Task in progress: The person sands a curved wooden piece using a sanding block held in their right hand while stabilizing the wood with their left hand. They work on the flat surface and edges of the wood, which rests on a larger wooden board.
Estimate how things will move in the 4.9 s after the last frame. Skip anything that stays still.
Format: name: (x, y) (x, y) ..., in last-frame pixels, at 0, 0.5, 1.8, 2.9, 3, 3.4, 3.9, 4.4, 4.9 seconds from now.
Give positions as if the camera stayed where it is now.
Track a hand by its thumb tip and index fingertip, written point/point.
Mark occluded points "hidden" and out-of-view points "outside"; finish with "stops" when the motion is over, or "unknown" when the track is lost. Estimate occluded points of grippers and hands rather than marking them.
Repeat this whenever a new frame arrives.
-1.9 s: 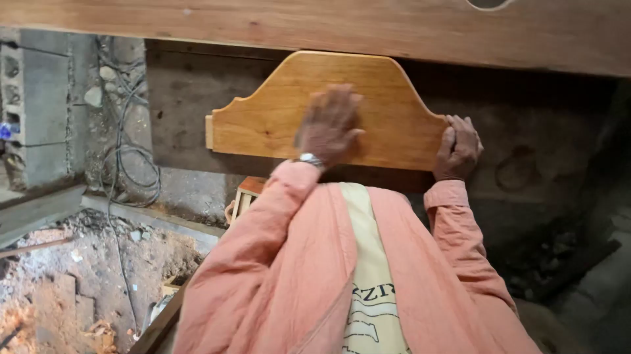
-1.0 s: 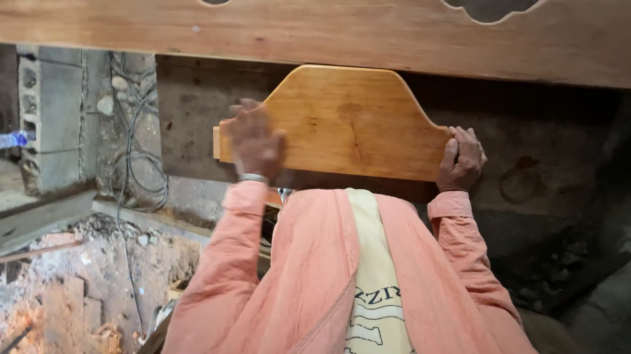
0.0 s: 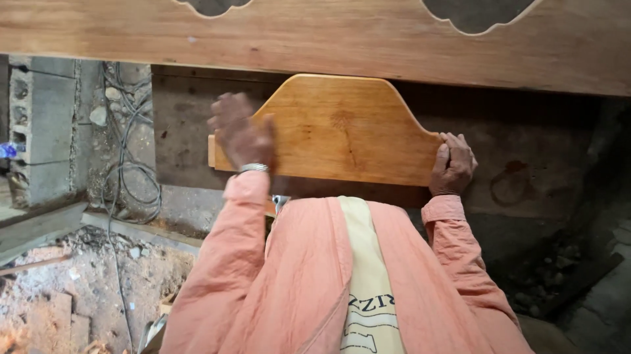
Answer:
small gray sanding pad: hidden hidden (273, 155) hidden hidden (342, 150) (371, 151) (397, 151) (421, 152)
left hand: (269, 116)/(239, 95) (278, 143)/(277, 134) (321, 152)/(317, 120) (281, 116)/(247, 95) (331, 123)/(305, 96) (294, 119)/(268, 98) (248, 130)/(222, 105) (243, 125)/(226, 101) (245, 128)/(235, 105)
right hand: (444, 146)/(441, 135) (445, 146)/(442, 135) (447, 145)/(444, 133) (445, 143)/(442, 132) (445, 143)/(442, 131) (411, 138)/(397, 119) (361, 162)/(381, 127) (299, 143)/(318, 112) (400, 142)/(433, 130)

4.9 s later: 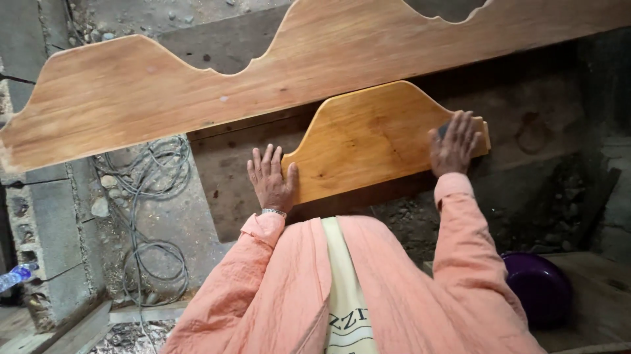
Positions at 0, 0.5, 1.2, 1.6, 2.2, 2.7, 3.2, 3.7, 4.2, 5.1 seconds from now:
small gray sanding pad: (454, 133) (410, 144) (340, 163) (458, 130) (404, 112) (317, 145) (372, 126) (428, 108) (347, 149) hidden
left hand: (295, 165)/(280, 147) (293, 164)/(279, 147) (289, 163)/(278, 147) (289, 164)/(280, 148) (284, 163)/(277, 146) (284, 165)/(275, 146) (285, 162)/(278, 146) (287, 161)/(280, 148) (286, 163)/(282, 149) (324, 170)/(300, 158)
right hand: (431, 131)/(458, 111) (334, 173)/(338, 141) (319, 187)/(319, 153) (437, 120)/(466, 104) (381, 120)/(398, 91) (294, 162)/(298, 126) (339, 118)/(350, 96) (406, 108)/(431, 87) (327, 170)/(332, 136) (406, 155)/(413, 127)

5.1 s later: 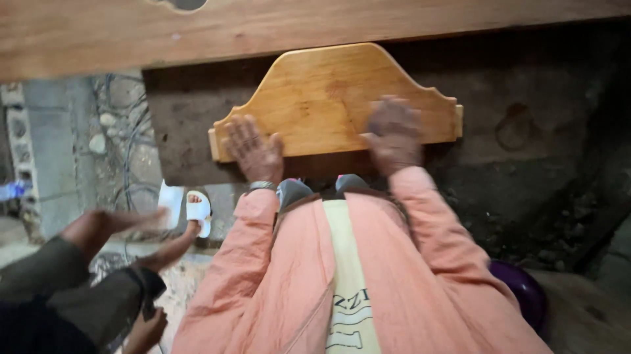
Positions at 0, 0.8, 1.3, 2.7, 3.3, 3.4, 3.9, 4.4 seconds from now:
short curved varnished wooden piece: (333, 102) (331, 106) (328, 105) (346, 147) (355, 158) (354, 156) (349, 141) (339, 170)
left hand: (278, 135)/(249, 117) (240, 165)/(210, 158) (273, 123)/(246, 102) (310, 115)/(288, 124) (317, 161)/(306, 137) (318, 163)/(308, 137) (317, 157)/(302, 135) (291, 207)/(296, 186)
right hand: (366, 132)/(376, 101) (251, 167)/(237, 131) (369, 126)/(373, 97) (471, 150)/(480, 134) (499, 141)/(489, 146) (500, 136)/(487, 141) (509, 112)/(499, 121) (496, 121)/(482, 119)

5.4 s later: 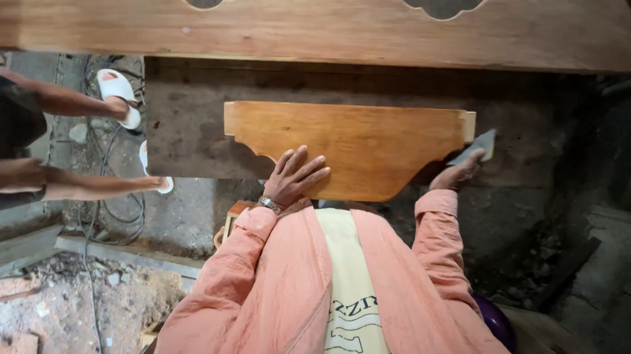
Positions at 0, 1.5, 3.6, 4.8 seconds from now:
short curved varnished wooden piece: (350, 148) (352, 136) (357, 134) (351, 141)
small gray sanding pad: hidden hidden (337, 132) (462, 131)
left hand: (319, 194)/(327, 170) (279, 129)/(260, 105) (277, 128)/(259, 104) (264, 129)/(248, 99)
right hand: (476, 146)/(475, 149) (362, 121)/(355, 99) (329, 137)/(318, 121) (449, 129)/(462, 110)

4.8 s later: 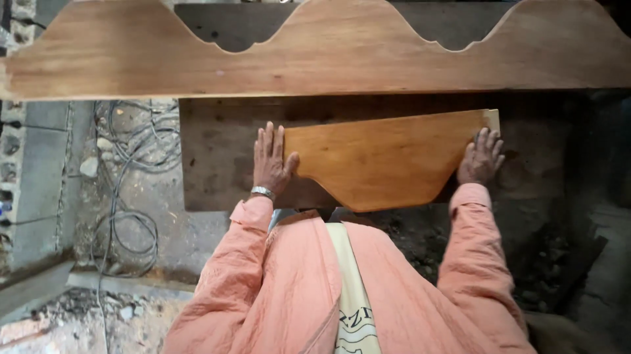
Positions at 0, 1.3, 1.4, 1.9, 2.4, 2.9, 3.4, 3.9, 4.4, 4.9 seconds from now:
short curved varnished wooden piece: (380, 160) (381, 157) (381, 154) (383, 155) (383, 148) stops
small gray sanding pad: (483, 145) (294, 150) hidden hidden hidden hidden (279, 146) (309, 140) (338, 135) (307, 153)
left hand: (298, 154)/(281, 127) (260, 143)/(265, 125) (260, 144)/(265, 125) (259, 143)/(266, 126) (255, 141)/(263, 124) (253, 142)/(260, 125) (253, 141)/(259, 123) (255, 142)/(261, 124) stops
right hand: (470, 143)/(481, 125) (288, 162)/(279, 142) (335, 159)/(332, 139) (310, 151)/(306, 131) (329, 139)/(323, 119) (382, 149)/(380, 125) (273, 156)/(268, 136) (339, 141)/(339, 123) (325, 147)/(318, 122) (296, 163)/(289, 143)

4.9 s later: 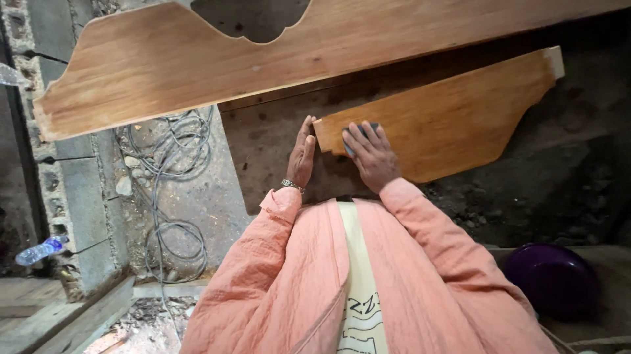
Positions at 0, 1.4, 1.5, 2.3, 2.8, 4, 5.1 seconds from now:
small gray sanding pad: (361, 139) (385, 106) (379, 109) (332, 132) hidden (390, 156) (367, 153)
right hand: (350, 151)/(341, 132) (374, 120)/(365, 97) (367, 123)/(359, 97) (330, 144)/(317, 124) (388, 122)/(388, 100) (379, 169)/(371, 151) (360, 164)/(348, 151)

